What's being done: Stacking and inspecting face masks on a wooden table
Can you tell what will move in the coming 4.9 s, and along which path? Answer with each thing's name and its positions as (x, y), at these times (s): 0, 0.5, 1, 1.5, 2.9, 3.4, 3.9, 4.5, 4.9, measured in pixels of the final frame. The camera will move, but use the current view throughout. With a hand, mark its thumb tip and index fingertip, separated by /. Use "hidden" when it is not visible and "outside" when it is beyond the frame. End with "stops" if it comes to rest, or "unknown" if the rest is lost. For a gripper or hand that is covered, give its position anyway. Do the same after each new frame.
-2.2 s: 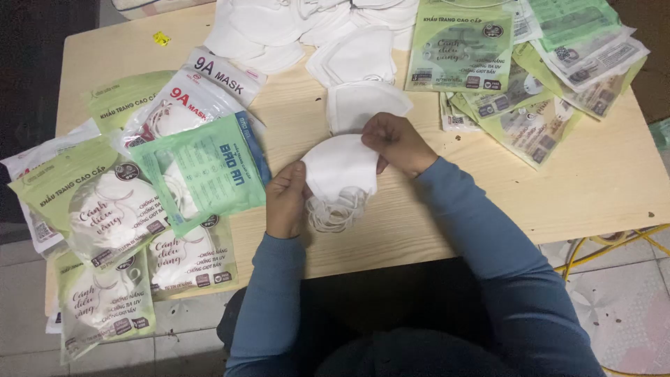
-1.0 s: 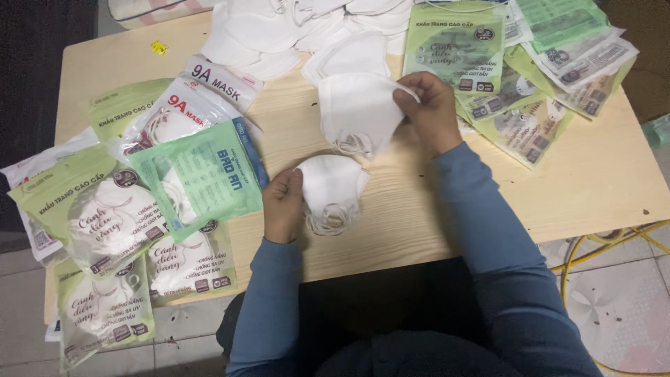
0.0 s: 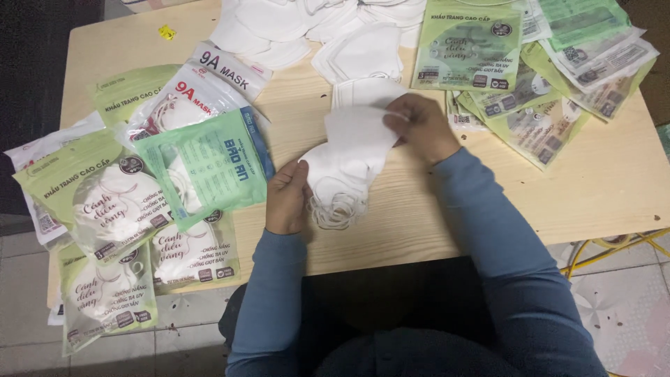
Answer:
stack of white face masks: (335, 188) (339, 179) (347, 182) (345, 187) (347, 184) (349, 187) (344, 191) stops
white face mask: (359, 139) (340, 169) hidden hidden hidden hidden hidden hidden hidden
white face mask: hidden hidden (366, 107) (371, 109) (369, 106) (371, 110) (365, 126) (347, 161) (358, 151)
left hand: (300, 164)/(307, 161) (301, 165)/(308, 163) (313, 167)/(318, 162) (312, 165)/(320, 162) (320, 164)/(322, 154) (318, 172)/(332, 167) (315, 165)/(319, 157) (307, 158)/(314, 155) (306, 159)/(315, 159)
right hand: (384, 116)/(383, 109) (363, 146)/(364, 139) (388, 116)/(396, 97) (396, 105)/(401, 96) (385, 127)/(402, 90) (393, 101)/(397, 92) (396, 105)/(403, 95) (375, 139)/(378, 128) (382, 128)/(385, 118)

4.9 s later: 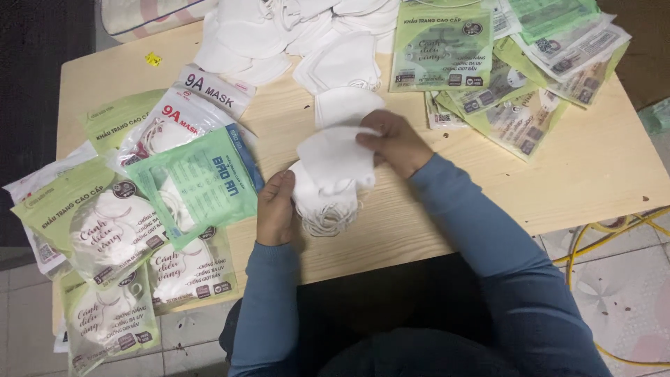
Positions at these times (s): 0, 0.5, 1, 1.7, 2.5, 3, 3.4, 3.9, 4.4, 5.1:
stack of white face masks: (325, 199) (295, 175) (260, 172) (308, 186) (318, 191) (321, 187) (323, 188) (317, 194) (324, 188) (324, 191)
white face mask: hidden (339, 195) (324, 195) (347, 127) (323, 176) (326, 170) (323, 178) (334, 154) hidden hidden
left hand: (288, 170)/(298, 169) (260, 167)/(262, 163) (230, 176)/(217, 157) (288, 183)/(292, 173) (273, 167)/(294, 170) (282, 170)/(294, 170) (285, 165)/(302, 167) (277, 170)/(293, 174) (292, 171)/(297, 167) (296, 183)/(306, 173)
right hand: (358, 134)/(361, 124) (347, 147)/(351, 142) (328, 197)/(329, 167) (367, 116)/(362, 104) (338, 153)/(328, 138) (338, 139)/(330, 133) (331, 155)/(325, 148) (343, 135)/(339, 127) (330, 156)/(326, 148) (373, 106)/(377, 98)

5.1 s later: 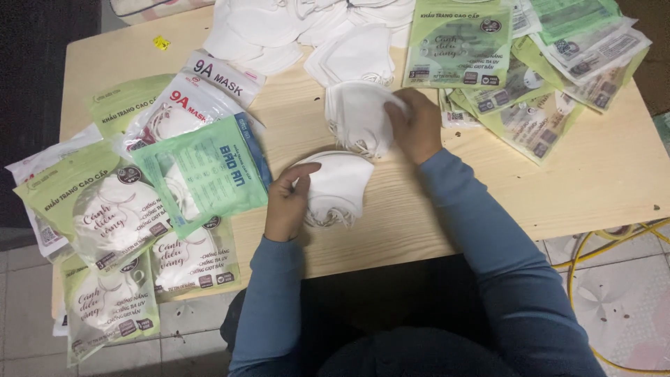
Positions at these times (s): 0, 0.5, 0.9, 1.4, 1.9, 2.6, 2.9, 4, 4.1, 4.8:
white face mask: (366, 117) (343, 176) hidden hidden hidden hidden hidden hidden hidden hidden
white face mask: hidden (373, 112) (365, 118) (369, 113) (341, 171) (342, 175) hidden hidden hidden hidden
white face mask: hidden hidden hidden hidden hidden (361, 113) (362, 116) (334, 168) hidden hidden
left hand: (307, 177)/(318, 167) (313, 164)/(320, 167) (314, 169)/(320, 167) (311, 167)/(311, 162) (299, 164)/(309, 159) (304, 161)/(314, 156) (302, 160)/(313, 156) (299, 162)/(310, 159) stops
right hand: (389, 102)/(393, 94) (348, 160)/(349, 151) (382, 133)/(395, 96) (395, 97)/(396, 93) (356, 145)/(357, 136) (380, 126)/(388, 102) (385, 126)/(390, 102) (351, 153)/(354, 145) (360, 133)/(362, 129) (401, 100)/(401, 96)

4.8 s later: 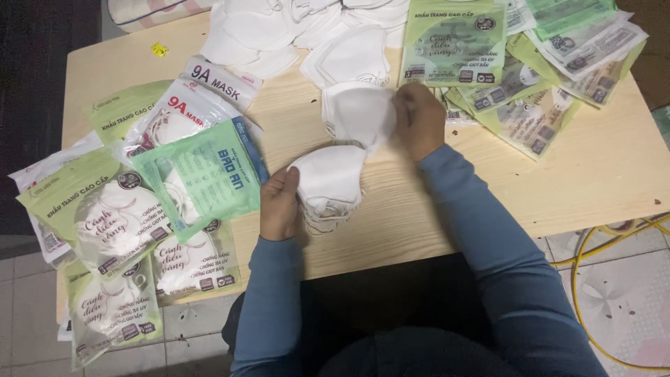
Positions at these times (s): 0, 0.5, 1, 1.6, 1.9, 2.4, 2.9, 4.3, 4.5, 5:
white face mask: (363, 115) (340, 166) (334, 174) hidden hidden hidden hidden hidden hidden hidden
white face mask: hidden hidden (358, 109) (358, 118) (362, 107) (329, 172) hidden hidden hidden hidden
white face mask: hidden hidden hidden hidden hidden (357, 105) (355, 109) (335, 174) hidden hidden
left hand: (294, 167)/(303, 164) (295, 164)/(304, 158) (300, 167)/(306, 160) (300, 166)/(306, 159) (298, 167)/(305, 160) (298, 164)/(305, 158) (299, 163)/(306, 158) (306, 170)/(309, 164) (303, 169)/(304, 160) (309, 178)/(303, 152)
right hand: (396, 100)/(396, 96) (362, 140)/(362, 133) (352, 150)/(352, 146) (384, 114)/(387, 105) (392, 95)/(395, 93) (349, 154)/(349, 145) (375, 116)/(389, 83) (352, 165)/(354, 149) (374, 120)/(378, 106) (376, 104)/(378, 94)

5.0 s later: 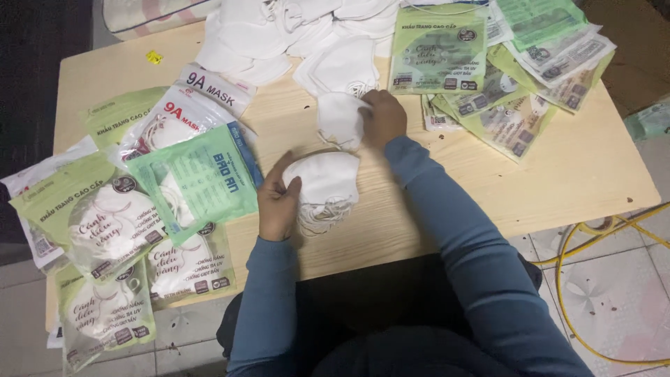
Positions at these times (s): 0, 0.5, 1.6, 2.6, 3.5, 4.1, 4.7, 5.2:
stack of white face masks: (323, 185) (324, 195) (326, 183) (269, 165) (311, 176) (313, 189) (327, 189) (315, 188)
small stack of white face masks: hidden hidden hidden (318, 194) (337, 119) stops
white face mask: (341, 118) (341, 145) (327, 175) hidden hidden hidden hidden hidden
white face mask: hidden hidden hidden hidden (348, 122) (337, 169) (331, 173) (343, 163)
left hand: (297, 179)/(291, 153) (294, 172)/(299, 166) (289, 166)/(293, 161) (224, 171)/(227, 167) (274, 169)/(282, 171) (284, 168)/(294, 164) (295, 170)/(306, 164) (286, 170)/(297, 167)
right hand: (361, 109)/(363, 99) (362, 129)/(364, 118) (347, 151)/(348, 147) (320, 191)/(318, 159) (361, 117)/(363, 106) (350, 154)/(347, 139) (346, 160)/(343, 147) (358, 140)/(356, 131)

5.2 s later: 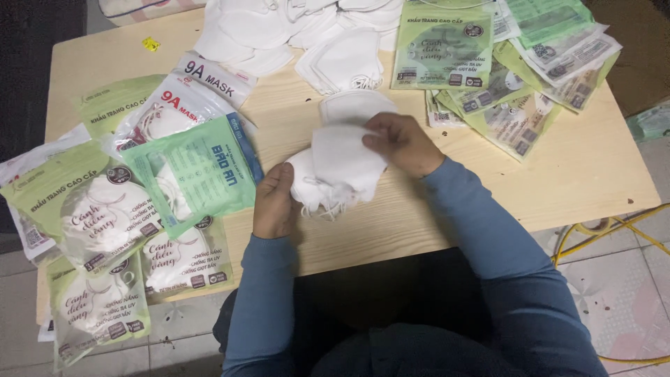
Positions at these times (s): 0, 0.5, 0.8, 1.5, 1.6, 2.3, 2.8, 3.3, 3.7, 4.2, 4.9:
stack of white face masks: (317, 184) (337, 185) (327, 179) (322, 180) (319, 180) (319, 184) (327, 183) (335, 187) (332, 182) (339, 190) (331, 182)
white face mask: (347, 160) (340, 182) hidden hidden hidden hidden hidden hidden hidden hidden hidden
white face mask: hidden hidden hidden (350, 113) (350, 113) (359, 137) (335, 174) (339, 185) hidden hidden hidden
left hand: (288, 166)/(299, 163) (313, 166)/(319, 164) (295, 165)/(303, 161) (295, 165)/(302, 158) (295, 166)/(299, 157) (289, 168)/(294, 162) (293, 164)/(303, 158) (311, 168)/(318, 163) (300, 164)/(311, 163) (324, 170)/(324, 162) (305, 170)/(308, 153)
right hand: (362, 137)/(360, 127) (346, 164)/(342, 156) (361, 134)/(361, 120) (366, 122)/(381, 91) (368, 123)/(380, 92) (377, 121)/(383, 110) (352, 155)/(353, 142) (342, 163)/(339, 151) (353, 145)/(346, 141) (345, 163)/(344, 155) (366, 119)/(373, 93)

